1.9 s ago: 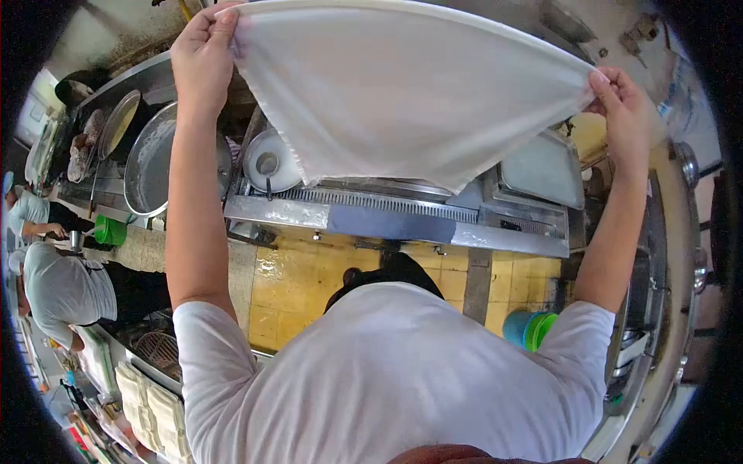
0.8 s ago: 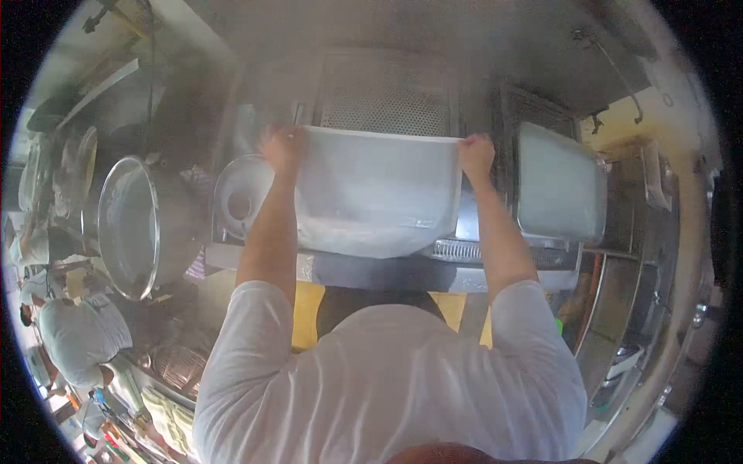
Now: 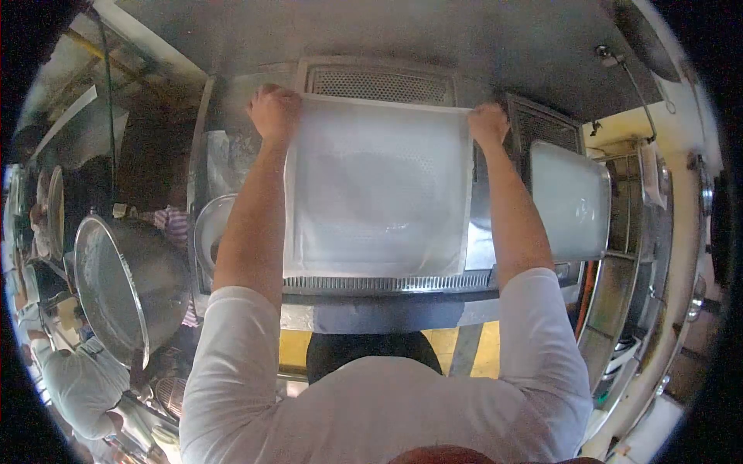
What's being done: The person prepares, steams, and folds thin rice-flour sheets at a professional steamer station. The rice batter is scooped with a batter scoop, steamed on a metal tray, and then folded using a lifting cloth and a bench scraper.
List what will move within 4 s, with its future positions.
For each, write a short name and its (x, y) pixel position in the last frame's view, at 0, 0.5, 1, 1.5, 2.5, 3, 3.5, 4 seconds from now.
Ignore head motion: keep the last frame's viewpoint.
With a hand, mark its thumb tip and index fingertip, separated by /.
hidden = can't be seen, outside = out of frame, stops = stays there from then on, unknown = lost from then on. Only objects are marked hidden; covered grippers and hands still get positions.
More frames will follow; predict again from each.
white steaming cloth: (381, 188) (373, 185) (361, 190) (366, 190) (370, 203) (369, 188) stops
left hand: (290, 94)/(287, 92) (278, 95)/(275, 84) (290, 115)/(297, 94) (286, 124)/(295, 96) (300, 276)/(302, 261) (304, 323)/(298, 309) (282, 339)/(275, 328) (246, 363)/(239, 354)
right hand: (474, 112)/(478, 111) (431, 132)/(437, 120) (298, 110)/(293, 100) (304, 269)/(302, 259) (536, 240)/(540, 238) (455, 104)/(471, 88) (451, 181)/(466, 141) (379, 215)/(385, 201)

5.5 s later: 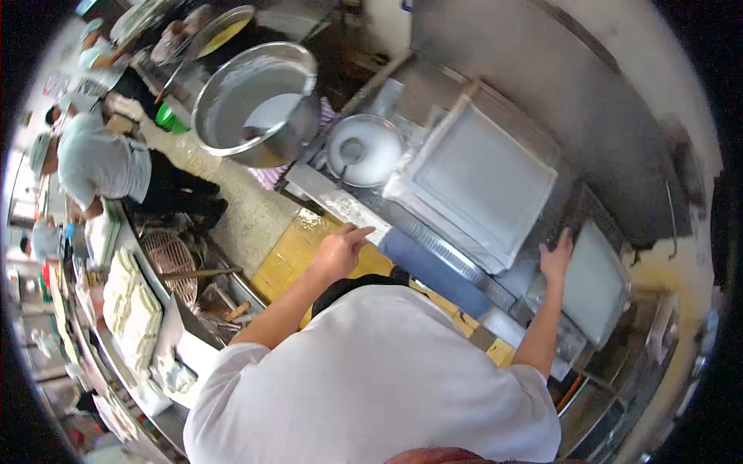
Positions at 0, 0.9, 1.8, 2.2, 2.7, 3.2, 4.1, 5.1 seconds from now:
long ladle with wooden handle: (261, 131) (234, 101) (262, 108) (255, 131) (273, 113) (257, 125) (280, 109) (248, 77)
left hand: (363, 244)/(370, 229) (198, 166)/(194, 153) (221, 156)/(218, 148) (222, 154)/(218, 148) (222, 154)/(219, 147) (222, 154)/(219, 148) (315, 135)/(323, 120) (247, 62)/(238, 60)
right hand: (545, 244)/(561, 233) (225, 85)/(231, 80) (279, 130)/(277, 118) (252, 127)/(262, 121) (276, 102)/(289, 99) (264, 125)/(267, 135) (316, 174)/(322, 142) (350, 167)/(359, 171)

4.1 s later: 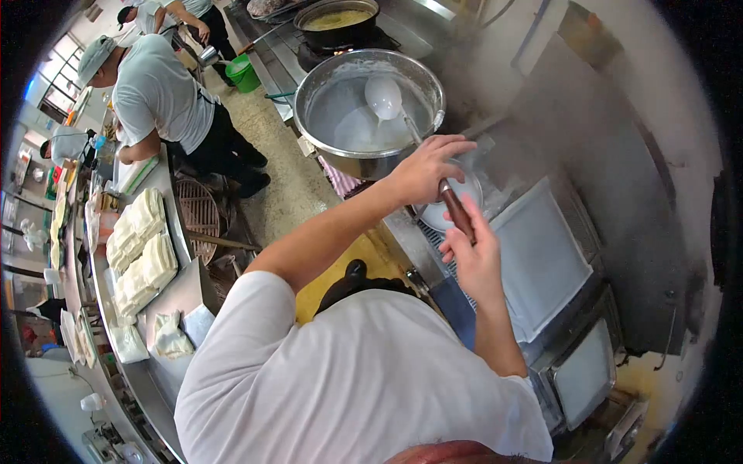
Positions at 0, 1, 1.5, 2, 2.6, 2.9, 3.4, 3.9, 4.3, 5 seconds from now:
long ladle with wooden handle: (418, 139) (377, 86) (322, 84) (298, 100) (302, 85) (319, 87) (309, 115) (305, 134) (317, 101) (317, 101)
small metal batter scoop: hidden (436, 189) (465, 71) (369, 99) (351, 156) (333, 142) (386, 98) (537, 197) (561, 258) (554, 280)
left hand: (445, 182)/(461, 173) (378, 65)/(373, 60) (321, 68)/(316, 64) (297, 88)/(290, 85) (297, 74)/(291, 71) (315, 80)/(312, 76) (312, 103)/(309, 78) (298, 130)/(290, 122) (356, 200)/(355, 199) (444, 221)/(446, 216)
right hand: (453, 231)/(460, 199) (426, 204)/(432, 210) (474, 99)/(468, 104) (389, 111)/(390, 115) (382, 165)/(387, 165) (369, 154)/(368, 158) (420, 121)/(416, 127) (546, 231)/(541, 232) (552, 278)/(551, 280) (546, 295)/(544, 298)

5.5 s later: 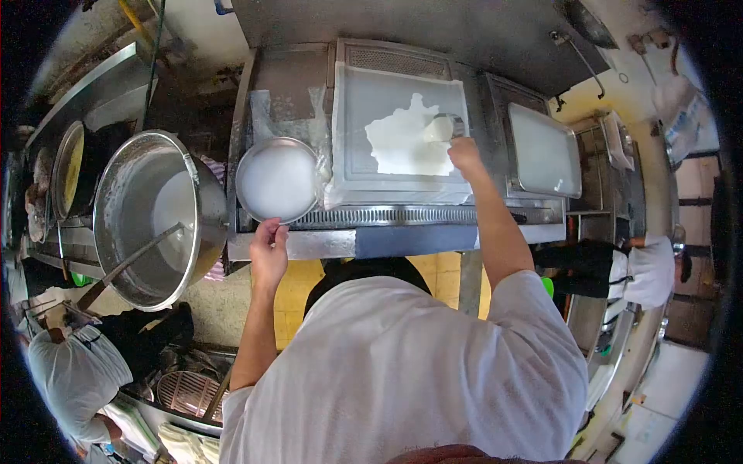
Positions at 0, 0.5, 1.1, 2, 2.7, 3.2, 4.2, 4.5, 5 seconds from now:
small metal batter scoop: (446, 128) (448, 88) (477, 126) (451, 113) (278, 193) (276, 187) stops
steel steamer lid with rag-wrapped handle: hidden hidden hidden hidden outside outside outside (425, 373) (440, 119)
left hand: (282, 229)/(278, 221) (365, 184)/(358, 170) (400, 117)/(372, 98) (286, 211)/(283, 209) (254, 421)/(246, 422) outside outside (353, 412)/(335, 426) (426, 86)/(408, 71)
right hand: (451, 149)/(451, 149) (455, 121)/(453, 106) (478, 165)/(476, 144) (468, 152)/(460, 131) (297, 213)/(288, 207) (290, 224)/(287, 222) (519, 160)/(518, 154) (528, 187)/(526, 185) (519, 281)/(524, 274)

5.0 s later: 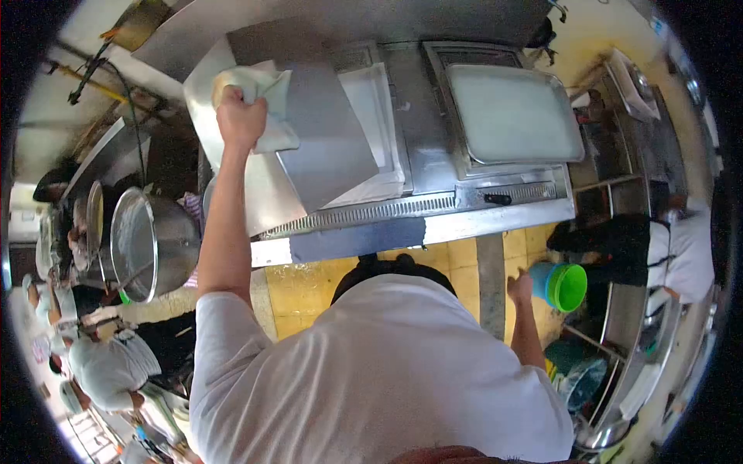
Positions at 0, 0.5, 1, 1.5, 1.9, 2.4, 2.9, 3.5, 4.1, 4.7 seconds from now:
white steaming cloth: (373, 441) (373, 441) (373, 441) (373, 441) (373, 441) (373, 441) (373, 441) (373, 441) (364, 428) (360, 430)
steel steamer lid with rag-wrapped handle: (276, 125) (324, 106) (304, 106) (297, 120) (301, 116) (314, 113) stops
left hand: (259, 101)/(243, 97) (313, 78)/(302, 69) (294, 123)/(279, 117) (264, 258)/(254, 253) (256, 269)/(248, 266) (340, 272)/(330, 262) (422, 117)/(407, 104) (328, 354)/(322, 346) (405, 446)/(409, 452) outside
right hand: (510, 276)/(519, 267) (481, 338)/(485, 337) (441, 176)/(449, 161) (290, 87)/(301, 72) (300, 87)/(309, 67) (443, 111)/(441, 100) (469, 124)/(472, 122) (466, 138)/(468, 130) (360, 399)/(344, 400) (343, 463)/(344, 463)

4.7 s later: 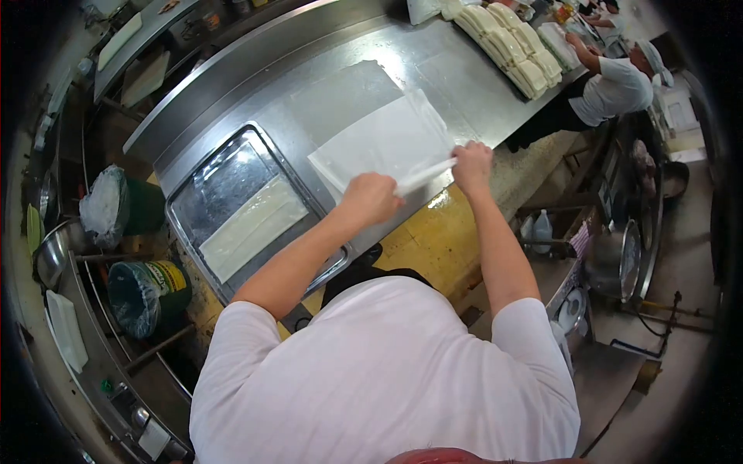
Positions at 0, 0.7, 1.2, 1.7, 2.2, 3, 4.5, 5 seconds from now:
white steaming cloth: (383, 145) (440, 221) (463, 317) (442, 444) outside outside outside outside
left hand: (399, 203)/(385, 194) (453, 301)/(440, 301) (460, 340)/(464, 346) (467, 449)/(478, 450) outside (452, 451)/(453, 445) outside outside
right hand: (458, 158)/(454, 155) (522, 280)/(520, 279) (445, 375)/(455, 367) (423, 444)/(421, 445) outside outside outside outside

